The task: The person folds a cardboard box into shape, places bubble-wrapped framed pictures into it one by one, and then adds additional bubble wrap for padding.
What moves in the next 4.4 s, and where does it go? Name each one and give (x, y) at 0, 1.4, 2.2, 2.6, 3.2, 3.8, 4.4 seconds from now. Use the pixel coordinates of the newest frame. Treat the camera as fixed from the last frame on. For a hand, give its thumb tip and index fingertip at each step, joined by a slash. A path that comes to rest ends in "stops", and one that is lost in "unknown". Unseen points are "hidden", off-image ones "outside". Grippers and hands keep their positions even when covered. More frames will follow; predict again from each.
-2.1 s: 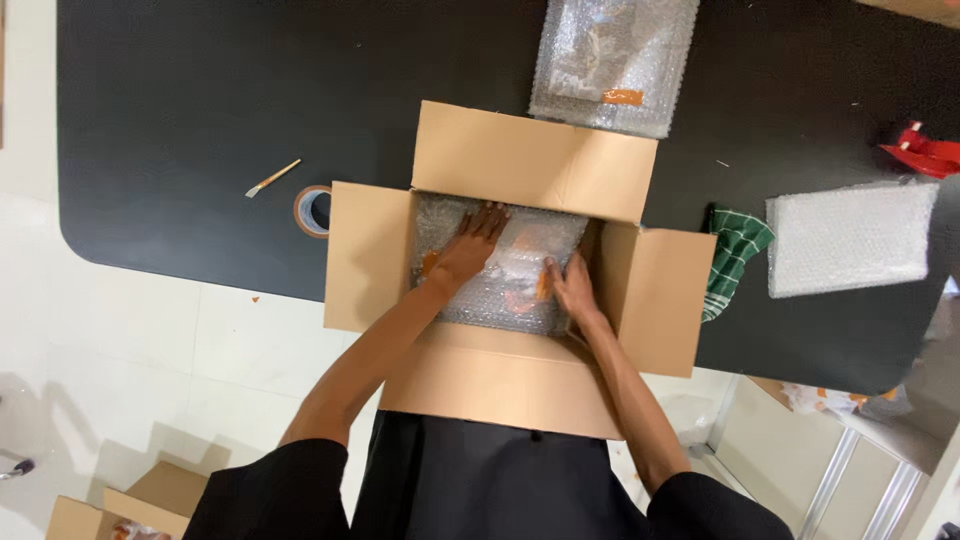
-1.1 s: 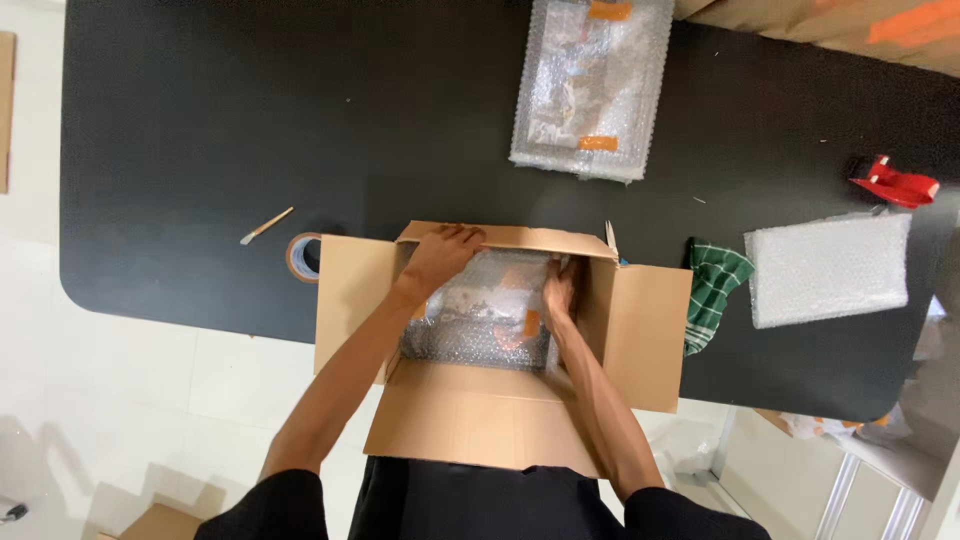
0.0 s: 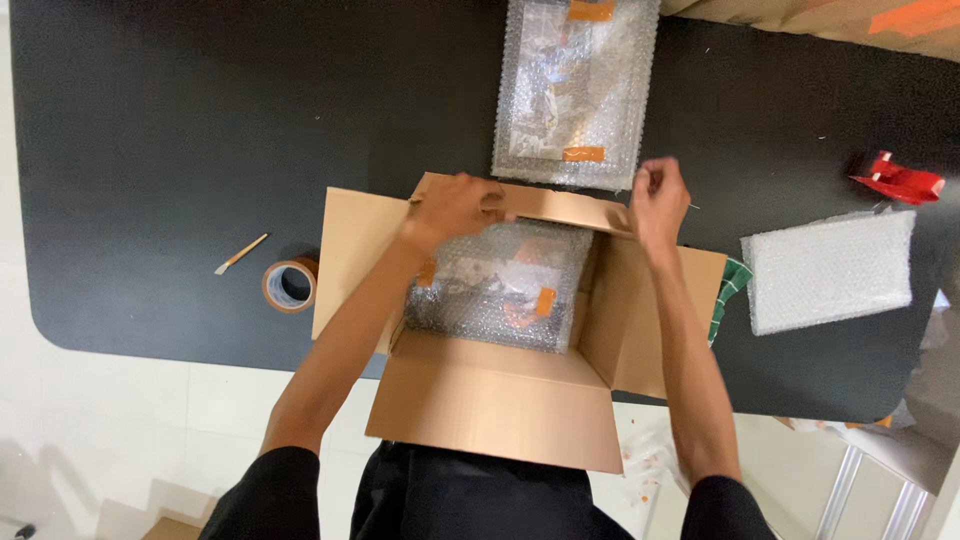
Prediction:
bubble-wrapped grey-white picture: (574, 87) (589, 49) (617, 57) (529, 219) (522, 248) (527, 259) (522, 291)
left hand: (504, 209)/(501, 198) (519, 75)/(514, 82) (519, 136)/(500, 84) (407, 202)/(407, 188) (414, 226)/(410, 241) (414, 277)/(412, 285) (431, 280)/(436, 275)
right hand: (640, 173)/(644, 171) (643, 79)/(654, 113) (707, 93)/(722, 135) (618, 241)/(642, 258) (608, 236)/(623, 225) (605, 299)/(609, 283) (581, 319)/(588, 314)

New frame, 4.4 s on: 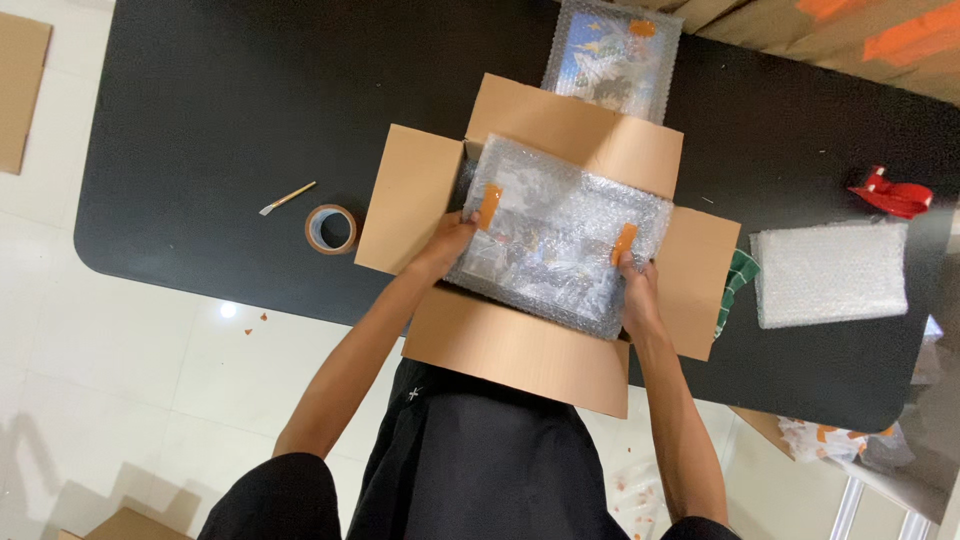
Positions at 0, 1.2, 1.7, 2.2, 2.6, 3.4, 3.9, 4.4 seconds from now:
bubble-wrapped grey-white picture: (558, 235) (535, 240) (530, 236) stops
bubble-wrapped colourful anime picture: (609, 72) (609, 72) (609, 72) (609, 72) (609, 72) (607, 76) (614, 61) (676, 74)
left hand: (478, 213)/(478, 218) (471, 203)/(469, 205) (465, 197)/(444, 165) (468, 111)/(469, 95) (553, 66)/(552, 63) (552, 88)/(541, 84) (560, 81)/(547, 70) (601, 74)/(604, 59)
right hand: (618, 244)/(622, 250) (595, 250)/(594, 254) (569, 238)/(594, 259) (619, 185)/(623, 202) (679, 88)/(684, 93) (650, 95)/(668, 103) (671, 64)/(683, 58) (692, 113)/(708, 93)

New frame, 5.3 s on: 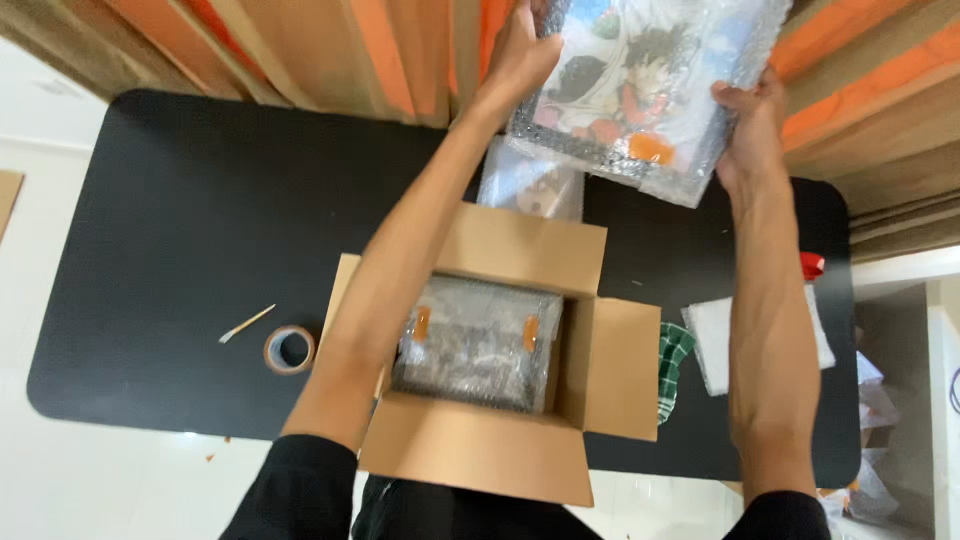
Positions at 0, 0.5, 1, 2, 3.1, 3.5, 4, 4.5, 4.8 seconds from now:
bubble-wrapped colourful anime picture: (653, 63) (508, 256) (492, 319) (489, 337) (491, 342) (488, 343) stops
left hand: (550, 51)/(547, 24) (480, 340)/(464, 316) (490, 397)/(462, 396) (429, 297)/(418, 281) (427, 289)/(415, 281) (427, 295)/(415, 288) (435, 331)/(427, 293) (434, 329)/(425, 293) (433, 323)/(423, 289)
right hand: (710, 100)/(729, 63) (566, 255)/(556, 220) (533, 284)/(519, 257) (510, 302)/(490, 277) (504, 317)/(497, 293) (502, 318)/(499, 296) (531, 334)/(556, 320) (525, 348)/(556, 319) (535, 339)/(554, 318)

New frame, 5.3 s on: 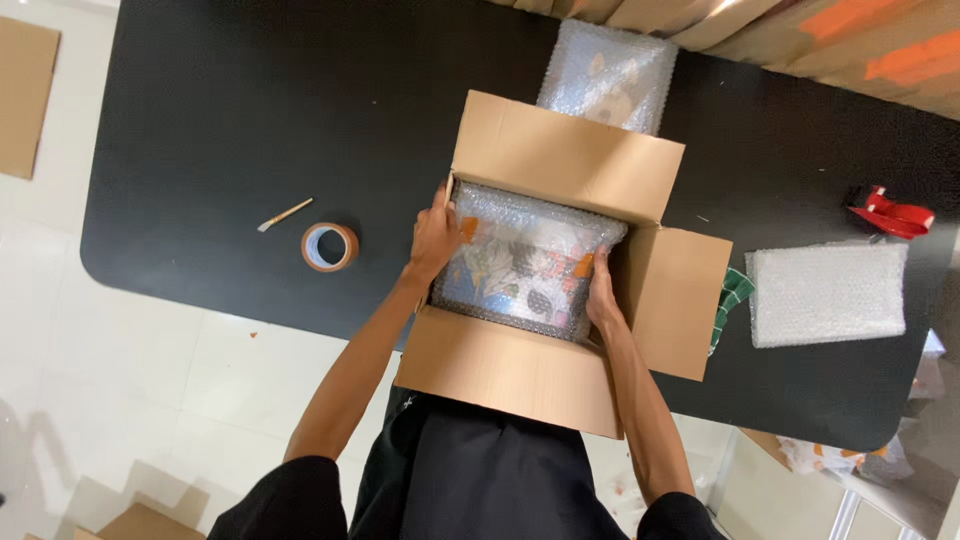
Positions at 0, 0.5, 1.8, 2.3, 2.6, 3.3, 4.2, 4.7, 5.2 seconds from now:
bubble-wrapped husky picture: (605, 87) (605, 87) (604, 96) (625, 73) (641, 52) (582, 208) (540, 261) (527, 261) (531, 263)
left hand: (457, 208)/(449, 181) (437, 191)/(436, 166) (555, 102)/(544, 101) (574, 45)/(570, 56) (583, 25)/(573, 39) (549, 287)/(519, 266) (487, 235)/(498, 227) (518, 224)/(538, 204) (512, 229)/(532, 204)
right hand: (603, 243)/(603, 248) (621, 236)/(632, 230) (653, 112)/(655, 111) (676, 78)/(673, 85) (703, 56)/(705, 60) (642, 158)/(660, 174) (540, 214)/(560, 214) (541, 216)/(557, 214) (597, 249)/(626, 234)

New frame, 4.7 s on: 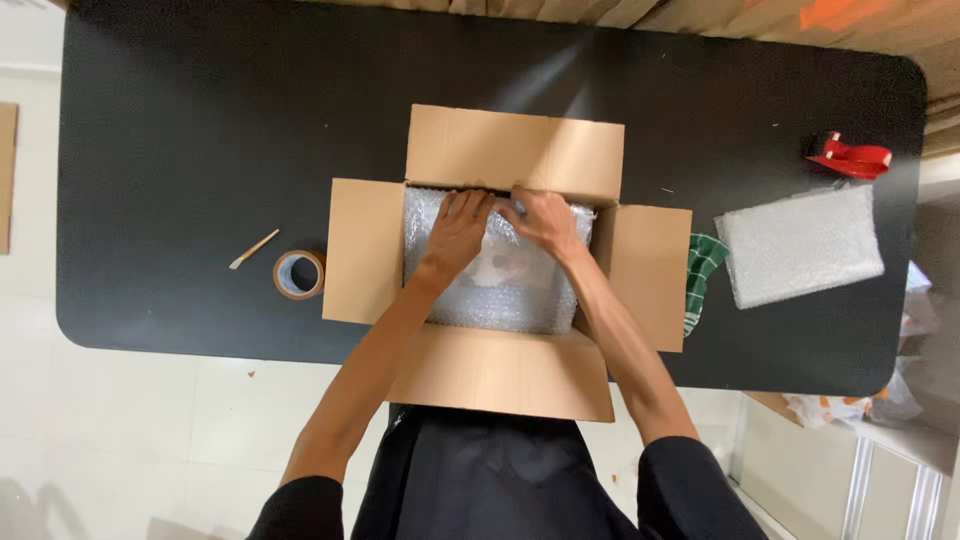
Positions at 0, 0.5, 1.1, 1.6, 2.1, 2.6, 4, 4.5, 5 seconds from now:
white bubble wrap sheet: (799, 246) (799, 246) (799, 246) (799, 246) (799, 246) (816, 252) (500, 218) (507, 256) (498, 279)
left hand: (477, 224)/(493, 201) (472, 229)/(486, 202) (530, 200)/(532, 178) (532, 197)/(536, 183) (769, 224)/(781, 228) (753, 219)/(760, 209) (464, 235)/(445, 208) (449, 248)/(457, 230) (435, 247)/(450, 249)
right hand: (498, 213)/(514, 208) (557, 237)/(583, 218) (567, 211)/(573, 216) (566, 222)/(578, 226) (756, 274)/(743, 270) (811, 284)/(812, 301) (534, 262)/(555, 246) (547, 253)/(555, 237) (525, 282)/(530, 245)

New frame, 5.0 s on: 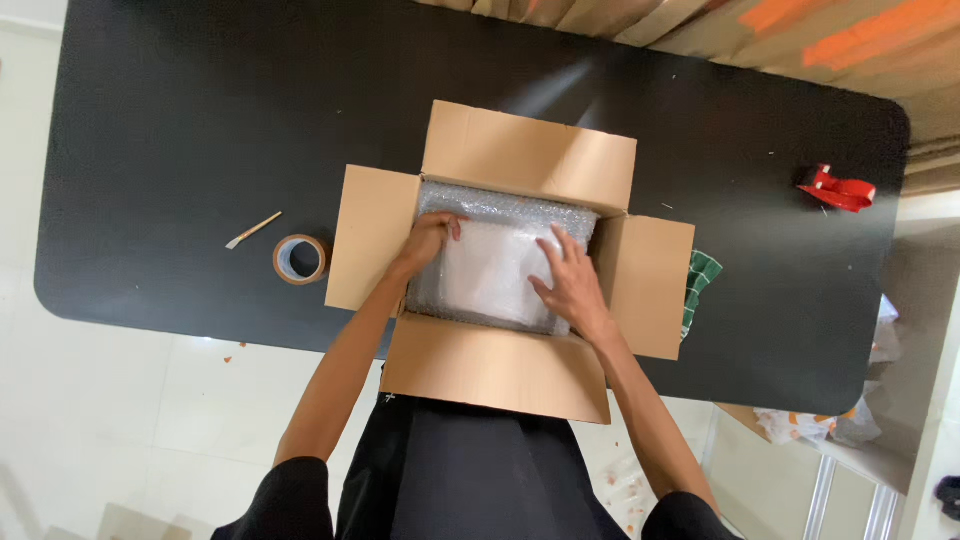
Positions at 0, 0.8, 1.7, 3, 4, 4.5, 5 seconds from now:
white bubble wrap sheet: (502, 270) (613, 248) (595, 264) (589, 256) (586, 273) stops
left hand: (444, 233)/(459, 236) (559, 184)/(562, 184) (588, 247)/(595, 245) (616, 219)/(604, 236) (398, 236)/(392, 215) (361, 246)/(354, 242) (338, 261)/(331, 247)
right hand: (531, 274)/(539, 238) (600, 281)/(628, 256) (578, 280)/(603, 261) (569, 258)/(593, 255) (665, 283)/(674, 282) (658, 293)/(655, 297) (680, 312)/(689, 302)

